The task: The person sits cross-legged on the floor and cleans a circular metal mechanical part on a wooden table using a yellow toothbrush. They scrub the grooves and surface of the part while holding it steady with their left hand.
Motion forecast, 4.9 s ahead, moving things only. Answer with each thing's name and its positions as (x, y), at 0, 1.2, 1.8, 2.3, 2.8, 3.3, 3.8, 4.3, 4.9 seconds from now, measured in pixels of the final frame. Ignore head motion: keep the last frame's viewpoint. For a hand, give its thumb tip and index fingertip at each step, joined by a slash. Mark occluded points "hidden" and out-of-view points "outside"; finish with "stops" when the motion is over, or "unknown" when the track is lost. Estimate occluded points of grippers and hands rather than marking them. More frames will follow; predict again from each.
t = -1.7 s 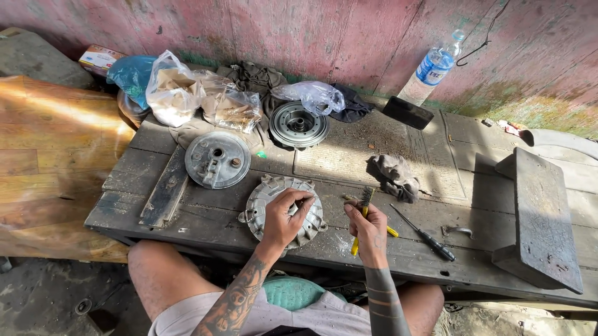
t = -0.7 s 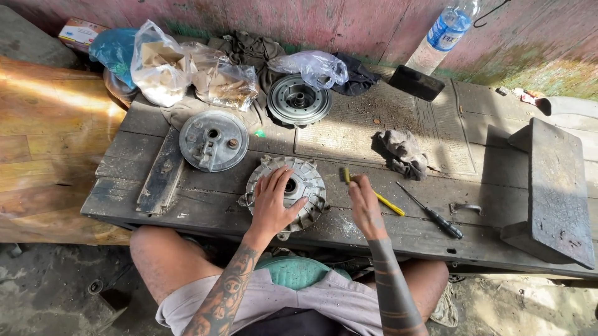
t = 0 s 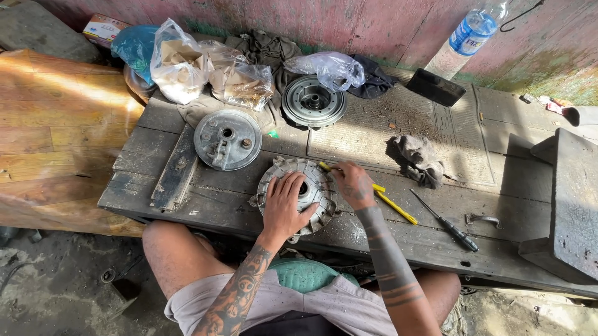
yellow toothbrush-style brush: (351, 177) (345, 180) (369, 197) (388, 202) (373, 187) (378, 172) (379, 176) (357, 197) (351, 192)
left hand: (319, 206)/(305, 178) (318, 204)/(304, 178) (317, 204)/(305, 179) (312, 196)/(312, 179) (321, 193)/(313, 176) (314, 189)/(313, 177) stops
right hand: (334, 172)/(335, 173) (336, 172)/(335, 175) (354, 193)/(351, 190) (370, 210)/(367, 202) (366, 194)/(361, 188) (364, 181)/(361, 177) (369, 179)/(367, 174) (351, 191)/(345, 184) (349, 201)/(343, 187)

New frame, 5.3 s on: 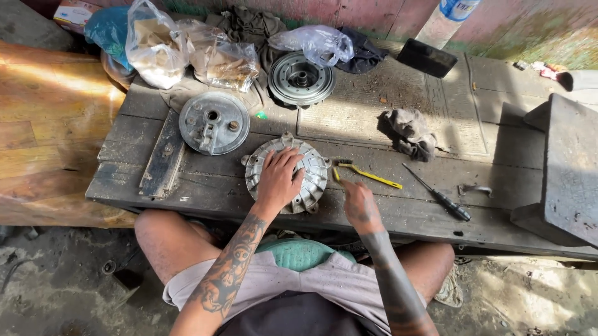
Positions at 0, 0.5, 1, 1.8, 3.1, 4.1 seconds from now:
yellow toothbrush-style brush: (349, 194) (342, 175) (350, 180) (338, 182) (354, 197) (360, 178)
right hand: (348, 196)/(341, 180) (338, 177)/(335, 163) (345, 185)/(342, 171) (338, 192)/(332, 171) (353, 202)/(341, 185) (353, 177)/(341, 171)

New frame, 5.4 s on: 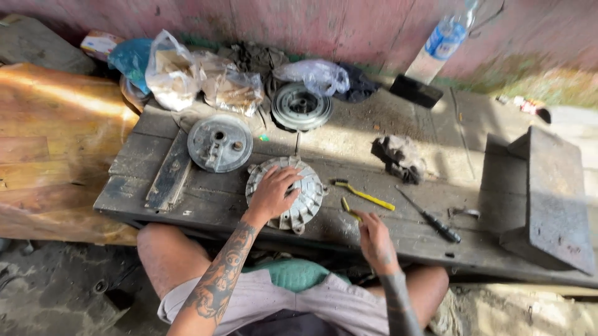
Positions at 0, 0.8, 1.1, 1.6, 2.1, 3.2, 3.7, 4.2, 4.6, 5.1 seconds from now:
yellow toothbrush-style brush: (363, 222) (369, 204) (372, 210) (373, 211) (372, 211) (340, 205) (353, 203) (352, 199) stops
left hand: (300, 188)/(303, 177) (309, 225)/(296, 179) (298, 233)/(295, 179) (302, 217)/(290, 174) (305, 215)/(288, 172) stops
right hand: (362, 227)/(353, 211) (366, 208)/(361, 195) (366, 209)/(362, 196) (366, 209)/(363, 197) (365, 210)/(363, 197) (335, 206)/(330, 193) (346, 206)/(340, 195) (347, 203)/(340, 191) (347, 201)/(342, 191) (343, 199)/(337, 190)

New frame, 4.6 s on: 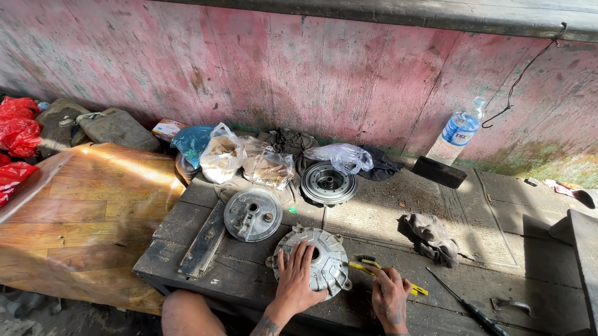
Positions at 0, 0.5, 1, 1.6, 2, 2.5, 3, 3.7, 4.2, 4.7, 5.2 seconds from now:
yellow toothbrush-style brush: (382, 278) (377, 278) (374, 278) (382, 278) (380, 275) (382, 275) (376, 277) (367, 281) (364, 277) (376, 278) (383, 276)
left hand: (329, 293)/(312, 245) (329, 291)/(312, 245) (329, 292)/(311, 245) (329, 293)/(311, 245) (329, 293)/(311, 245) (329, 293)/(311, 245) (329, 293)/(312, 246) (325, 294)/(315, 245) (324, 295)/(315, 246) (329, 276)/(314, 239) (331, 270)/(313, 239)
right hand: (374, 281)/(368, 269) (369, 279)/(363, 268) (368, 281)/(363, 267) (369, 279)/(366, 268) (367, 276)/(365, 266) (369, 273)/(364, 264) (368, 276)/(362, 266) (368, 283)/(359, 275) (364, 279)/(358, 267) (374, 284)/(373, 266) (384, 281)/(396, 281)

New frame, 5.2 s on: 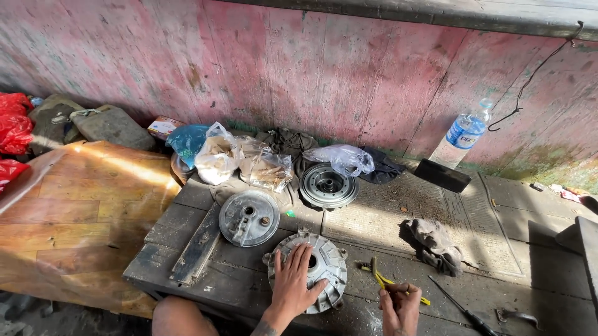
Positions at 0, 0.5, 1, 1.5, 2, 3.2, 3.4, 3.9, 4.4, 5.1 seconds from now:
yellow toothbrush-style brush: (383, 287) (382, 292) (381, 299) (371, 290) (361, 279) (384, 292) (361, 278) (359, 279) (366, 283) (367, 285)
right hand: (384, 292)/(397, 292) (383, 296)/(400, 299) (380, 299)/(393, 287) (369, 289)/(375, 278) (360, 280)/(353, 268) (375, 293)/(364, 282) (358, 283)/(351, 268) (351, 281)/(351, 265) (359, 290)/(354, 273) (364, 285)/(355, 276)

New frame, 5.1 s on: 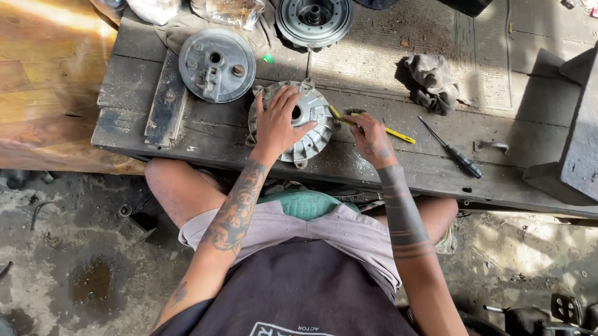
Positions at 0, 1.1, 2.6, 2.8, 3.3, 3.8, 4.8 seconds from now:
yellow toothbrush-style brush: (355, 127) (360, 133) (341, 111) (362, 126) (346, 118) (341, 119) (358, 118)
left hand: (317, 121)/(301, 95) (317, 121)/(302, 94) (319, 126)/(308, 98) (320, 124)/(308, 98) (321, 125)/(308, 99) (324, 124)/(308, 98) (310, 108)/(308, 104)
right hand: (352, 127)/(343, 118) (360, 136)/(352, 126) (342, 121)/(330, 108) (357, 130)/(347, 118) (338, 118)/(334, 105) (332, 121)/(329, 107) (354, 115)/(343, 108)

